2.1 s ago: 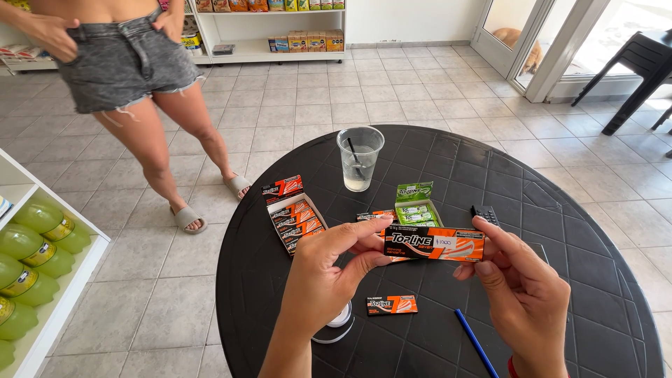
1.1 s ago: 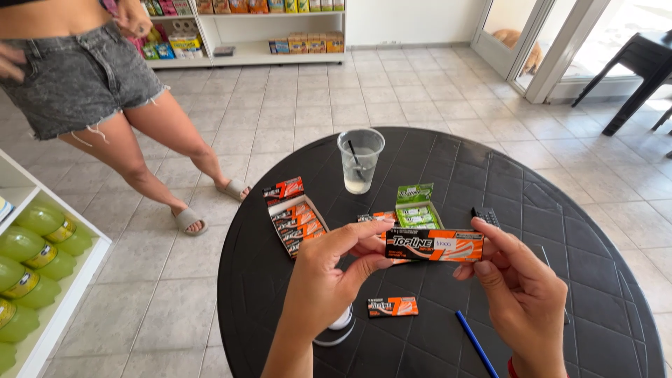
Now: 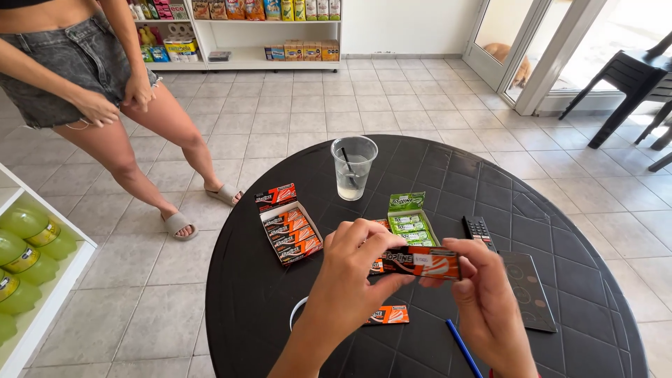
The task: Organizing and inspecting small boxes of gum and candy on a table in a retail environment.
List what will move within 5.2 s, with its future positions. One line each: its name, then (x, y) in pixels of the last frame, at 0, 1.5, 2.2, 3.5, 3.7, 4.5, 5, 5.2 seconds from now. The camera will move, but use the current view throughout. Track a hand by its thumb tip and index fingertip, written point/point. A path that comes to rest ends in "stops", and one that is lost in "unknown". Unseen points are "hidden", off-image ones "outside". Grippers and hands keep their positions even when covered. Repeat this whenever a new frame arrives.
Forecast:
left hand: (413, 279)/(405, 245) (403, 289)/(398, 249) (397, 285)/(397, 237) (398, 277)/(395, 243) stops
right hand: (460, 280)/(446, 249) (474, 279)/(477, 244) (472, 277)/(474, 244) (469, 276)/(472, 241) stops

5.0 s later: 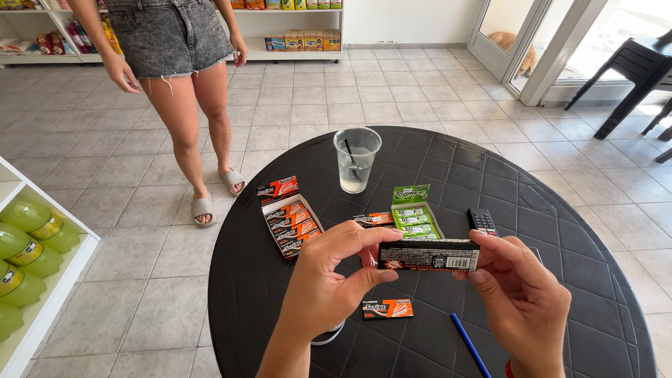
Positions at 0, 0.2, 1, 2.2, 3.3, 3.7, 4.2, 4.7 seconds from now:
orange and black Topline gum pack: (428, 256) (428, 255) (427, 255) (427, 254) (428, 255) (428, 255) (430, 257) (460, 256)
left hand: (401, 270)/(399, 236) (402, 270)/(399, 236) (400, 269)/(399, 234) (400, 270)/(398, 235) (400, 270)/(398, 235) (400, 271)/(398, 235) (401, 274)/(398, 238) (482, 342)/(468, 228)
right hand: (471, 269)/(476, 235) (471, 269)/(476, 235) (470, 269)/(475, 233) (470, 270)/(475, 233) (470, 269)/(474, 235) (469, 269)/(475, 234) (472, 276)/(479, 236) (491, 272)/(513, 242)

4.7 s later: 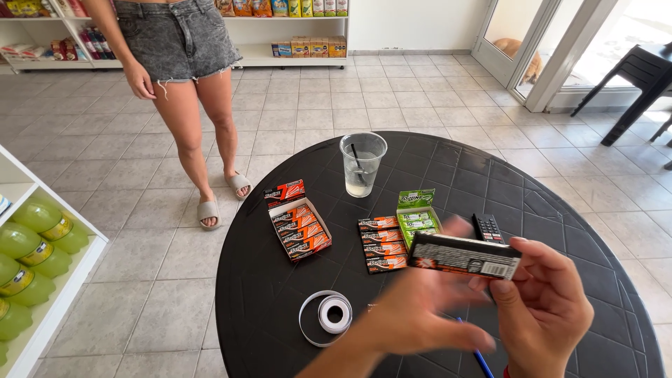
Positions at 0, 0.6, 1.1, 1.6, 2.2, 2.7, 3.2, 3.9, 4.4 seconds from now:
orange and black Topline gum pack: (464, 257) (473, 261) (470, 255) (479, 261) (493, 243) (496, 241) (489, 239) (446, 253) (436, 255)
left hand: (485, 340)/(472, 230) (534, 350)/(541, 290) (534, 348)/(537, 297) (495, 353)/(491, 351) unknown
right hand: (495, 274)/(517, 244) (503, 276)/(523, 247) (504, 272)/(521, 240) (509, 278)/(529, 244) (522, 260)/(547, 231) (525, 256)/(550, 228) (519, 254)/(540, 225) (475, 262)/(486, 231) (471, 262)/(481, 229)

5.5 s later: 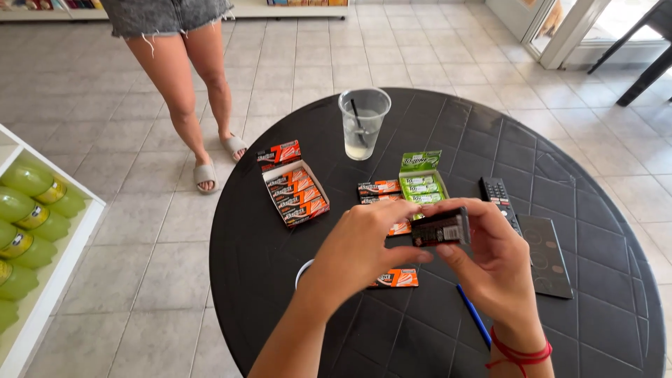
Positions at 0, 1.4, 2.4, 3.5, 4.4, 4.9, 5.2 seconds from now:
orange and black Topline gum pack: (438, 228) (392, 265) stops
orange and black Topline gum pack: (379, 187) (379, 187) (393, 188) (449, 227) (442, 234) stops
left hand: (425, 262)/(423, 211) (369, 201)/(367, 177) (372, 192)/(379, 180) (406, 250)/(413, 205) (399, 252)/(404, 213) stops
right hand: (436, 242)/(438, 212) (409, 251)/(410, 235) (419, 224)/(432, 179) (478, 241)/(492, 206) (477, 248)/(484, 214) stops

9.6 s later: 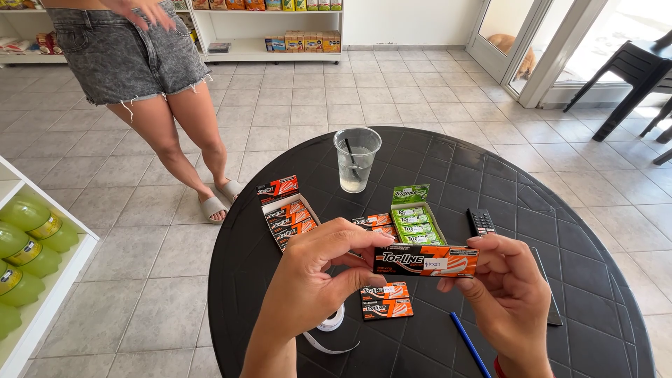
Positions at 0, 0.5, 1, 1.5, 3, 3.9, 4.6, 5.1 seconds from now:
orange and black Topline gum pack: (425, 261) (425, 261) (417, 259) (405, 264) (419, 272) stops
left hand: (385, 277)/(389, 244) (385, 278)/(389, 244) (402, 267)/(400, 234) (418, 277)/(418, 249) (412, 294)/(405, 252) (413, 299)/(406, 260) stops
right hand: (459, 276)/(475, 247) (459, 276)/(473, 248) (441, 280)/(451, 252) (423, 279)/(441, 244) (447, 294)/(465, 258) (450, 301)/(459, 263) (452, 292)/(461, 257) (452, 291)/(461, 257)

